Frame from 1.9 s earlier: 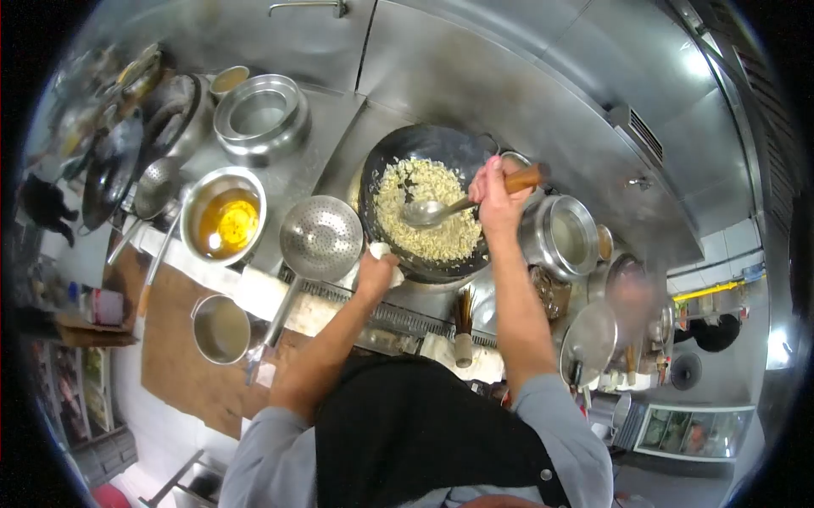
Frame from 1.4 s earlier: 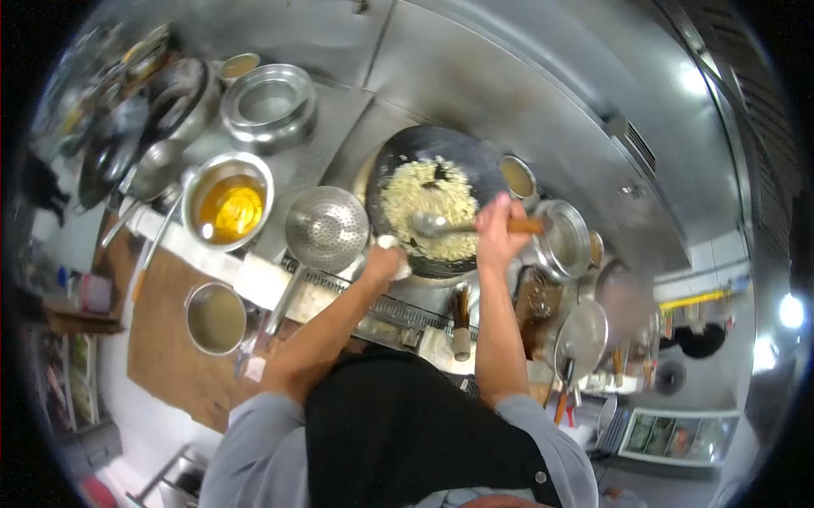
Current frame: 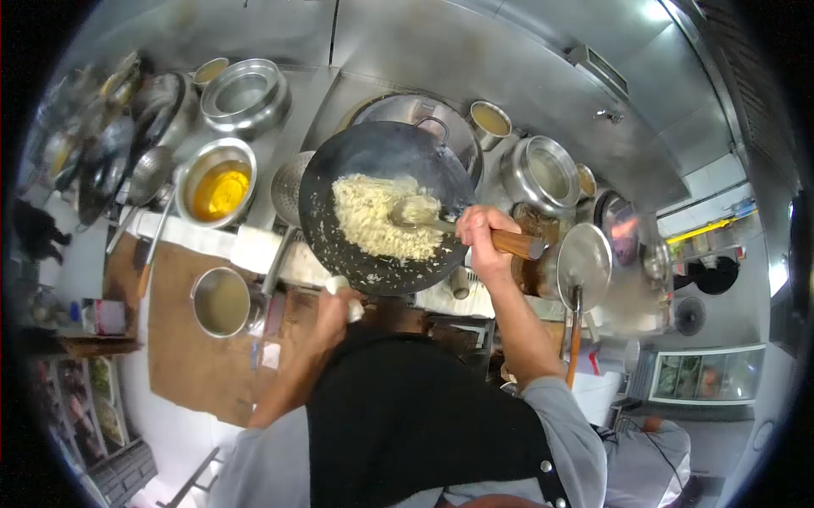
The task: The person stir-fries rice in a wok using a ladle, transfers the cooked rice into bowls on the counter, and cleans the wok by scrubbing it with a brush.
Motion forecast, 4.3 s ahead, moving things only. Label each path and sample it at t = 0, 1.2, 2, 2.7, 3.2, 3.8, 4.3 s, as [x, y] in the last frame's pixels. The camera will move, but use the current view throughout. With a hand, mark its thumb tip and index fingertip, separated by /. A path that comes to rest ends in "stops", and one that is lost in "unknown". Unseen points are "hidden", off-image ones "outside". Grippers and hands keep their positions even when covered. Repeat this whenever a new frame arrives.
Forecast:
black wok: [387, 208] [392, 231] stops
steel ladle with wooden handle: [448, 226] [381, 252] [410, 299] [397, 310] stops
white cloth: [345, 296] [254, 424] hidden hidden hidden hidden hidden
left hand: [355, 297]/[355, 289] [269, 421]/[266, 420] [244, 368]/[241, 364] [328, 417]/[324, 410] [343, 466]/[343, 458] [328, 444]/[328, 436] [270, 359]/[269, 352]
right hand: [485, 214]/[480, 227] [370, 241]/[373, 262] [428, 339]/[426, 336] outside outside outside outside

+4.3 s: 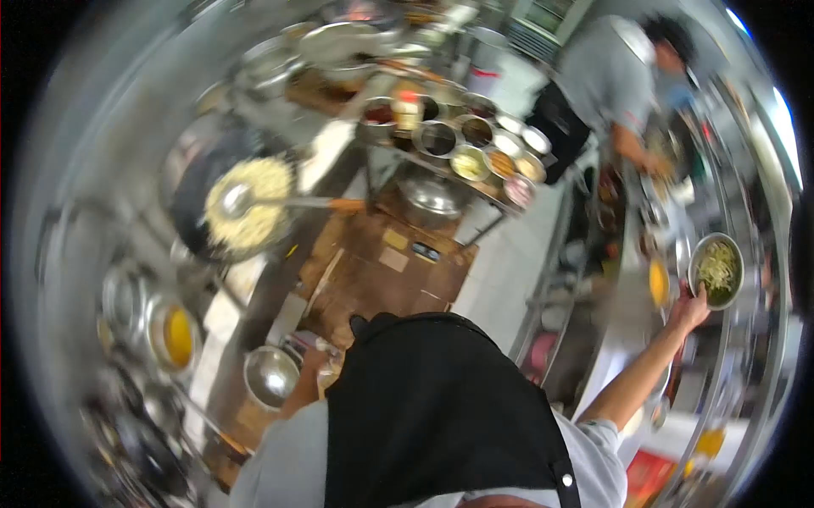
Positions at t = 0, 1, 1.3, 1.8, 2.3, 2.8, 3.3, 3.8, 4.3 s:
black wok: [233, 197] [233, 197] [233, 197] [233, 197] [233, 197] [233, 197] [233, 197] [235, 192] [190, 164]
steel ladle with wooden handle: [290, 202] [290, 202] [290, 202] [290, 202] [290, 202] [290, 202] [272, 160] [268, 140] [237, 150]
white cloth: hidden hidden hidden [424, 297] [346, 325] [321, 296] [286, 252] [279, 234] [200, 201]
small steel bowl: [716, 271] [284, 142] [533, 261] [593, 452] hidden hidden hidden hidden hidden
left hand: [331, 355]/[326, 354] [322, 393]/[318, 392] [339, 351]/[333, 345] [429, 310]/[423, 301] [351, 340]/[346, 334] [326, 350]/[326, 349] [264, 253]/[287, 243] [273, 226]/[276, 224] [200, 193]/[203, 194]
right hand: [701, 284]/[706, 280] [323, 153]/[306, 120] [536, 268]/[537, 261] [577, 466]/[571, 457] [560, 268]/[551, 268] [320, 188]/[324, 198] [310, 172]/[286, 153] [288, 136]/[276, 126] [265, 143]/[244, 135]

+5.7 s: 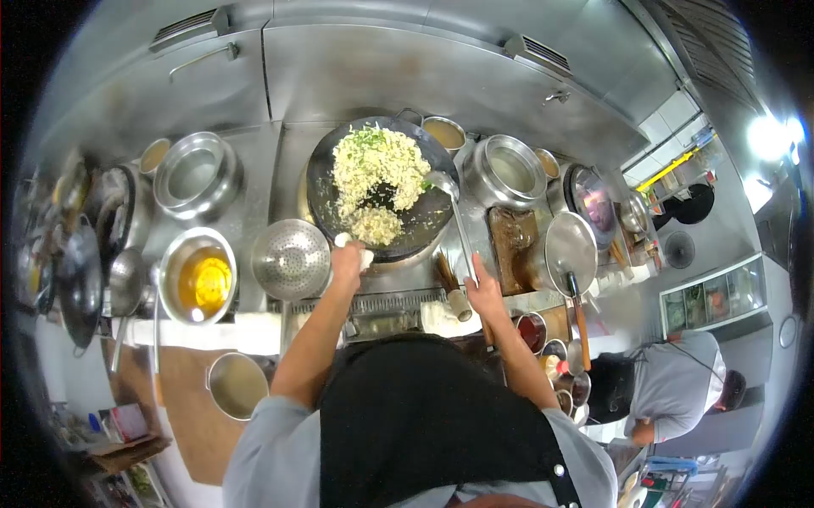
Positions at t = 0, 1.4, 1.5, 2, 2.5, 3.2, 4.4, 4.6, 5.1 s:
steel ladle with wooden handle: [464, 244] [442, 248] [435, 226] [433, 250] [281, 270] [235, 337] [247, 371] [267, 334] [419, 210]
white cloth: [355, 249] [361, 258] [358, 276] [348, 255] [298, 355] [281, 406] [292, 427] [287, 393] [338, 300]
left hand: [360, 243]/[363, 244] [367, 266]/[367, 259] [365, 272]/[363, 267] [352, 243]/[355, 249] [312, 361]/[295, 346] [295, 411]/[270, 406] [305, 432]/[290, 432] [298, 401]/[280, 393] [354, 313]/[339, 299]
right hand: [467, 279]/[477, 253] [476, 278]/[464, 255] [464, 261]/[457, 238] [436, 291]/[443, 268] [304, 304]/[291, 276] [245, 357]/[229, 342] [249, 380]/[249, 381] [286, 341]/[277, 349] [423, 243]/[425, 211]

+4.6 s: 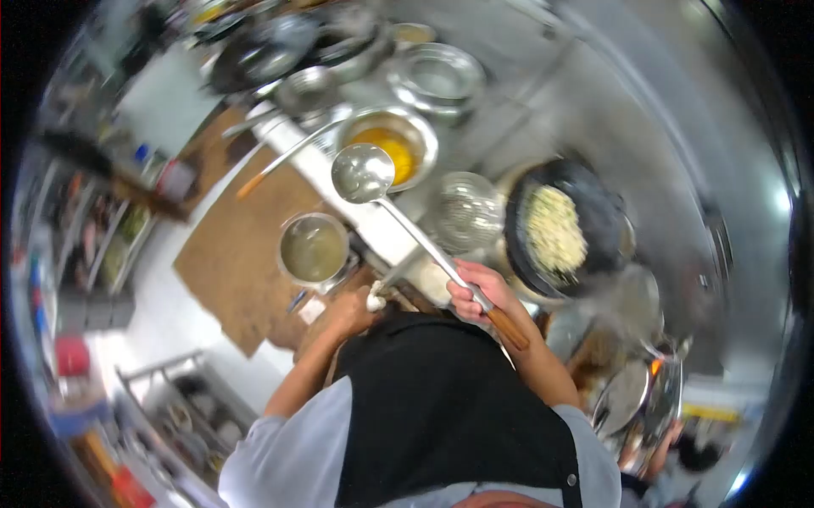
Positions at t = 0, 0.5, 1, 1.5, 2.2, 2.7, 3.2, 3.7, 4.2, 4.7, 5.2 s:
black wok: [566, 229] [566, 229] [566, 229] [566, 229] [565, 233] [562, 234] [538, 245] [555, 240] [563, 233] stops
steel ladle with wooden handle: [430, 246] [590, 272] [594, 259] [587, 268] [584, 282] [571, 339] [570, 307] [575, 313] [655, 263] [640, 243] [651, 250]
white cloth: [376, 298] [497, 277] [478, 290] [508, 278] [526, 258] [523, 256] [469, 279] [502, 268] [522, 251] stops
left hand: [380, 312]/[369, 292] [501, 296]/[496, 276] [490, 299]/[485, 291] [521, 264]/[518, 273] [542, 242]/[534, 255] [530, 258]/[528, 257] [486, 278]/[486, 275] [511, 270]/[512, 268] [530, 250]/[528, 254] stops
right hand: [460, 269]/[442, 266] [575, 296]/[593, 277] [583, 292]/[596, 267] [574, 304]/[587, 281] [566, 309]/[585, 293] [549, 367]/[573, 352] [548, 343]/[571, 323] [566, 328]/[574, 315] [711, 246]/[695, 257] [673, 243]/[661, 251] [676, 248]/[666, 253]

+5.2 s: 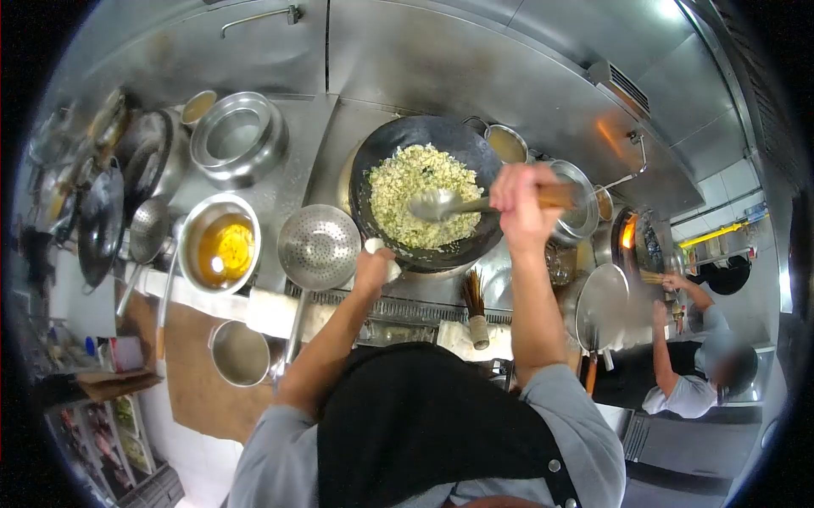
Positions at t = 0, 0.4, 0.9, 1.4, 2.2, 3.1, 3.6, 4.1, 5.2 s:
black wok: [429, 193] [422, 196] [422, 195] [424, 195] [419, 194] [412, 221] [400, 234] [407, 228] [426, 190]
steel ladle with wooden handle: [483, 203] [457, 175] [456, 193] [449, 247] [451, 193] [486, 199] [507, 201] [530, 250] [445, 219]
white cloth: [382, 255] [383, 256] [384, 256] [385, 256] [383, 256] [358, 310] [342, 324] [351, 311] [379, 254]
left hand: [389, 252]/[388, 249] [389, 254]/[388, 252] [389, 252]/[387, 250] [389, 252]/[387, 248] [390, 254]/[388, 249] [367, 308]/[369, 300] [357, 314]/[357, 310] [366, 303]/[365, 297] [386, 250]/[385, 248]
right hand: [524, 173]/[513, 189] [510, 162]/[494, 181] [499, 145]/[488, 169] [499, 226]/[493, 246] [469, 174]/[470, 190] [546, 154]/[528, 183] [598, 135]/[579, 154] [620, 197]/[598, 224] [454, 206]/[458, 222]

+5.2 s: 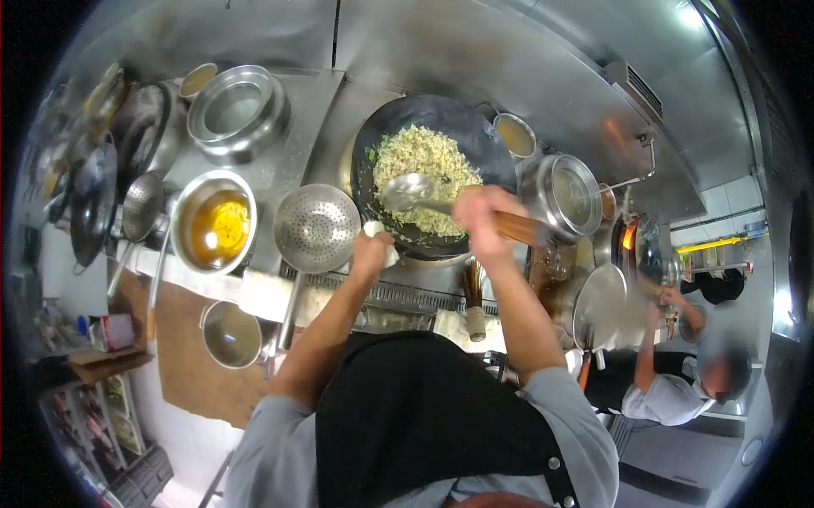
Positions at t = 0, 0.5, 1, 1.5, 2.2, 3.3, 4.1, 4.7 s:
black wok: [434, 175] [432, 177] [428, 190] [421, 206] [418, 212] [435, 177] [429, 179] [430, 200]
steel ladle with wooden handle: [458, 211] [484, 176] [465, 202] [486, 190] [547, 235] [510, 202] [482, 184] [535, 237]
white cloth: [380, 239] [381, 239] [379, 257] [363, 286] [363, 295] [383, 242] [381, 242] [377, 268]
left hand: [388, 236]/[387, 233] [389, 237]/[388, 233] [383, 258]/[383, 257] [372, 285]/[374, 279] [375, 293]/[374, 288] [392, 239]/[391, 234] [390, 233]/[386, 233] [384, 262]/[388, 262]
right hand: [469, 198]/[471, 215] [510, 120]/[505, 144] [503, 161]/[495, 181] [554, 127]/[540, 143] [670, 171]/[638, 182] [546, 161]/[536, 177] [535, 155]/[523, 171] [621, 166]/[598, 181]

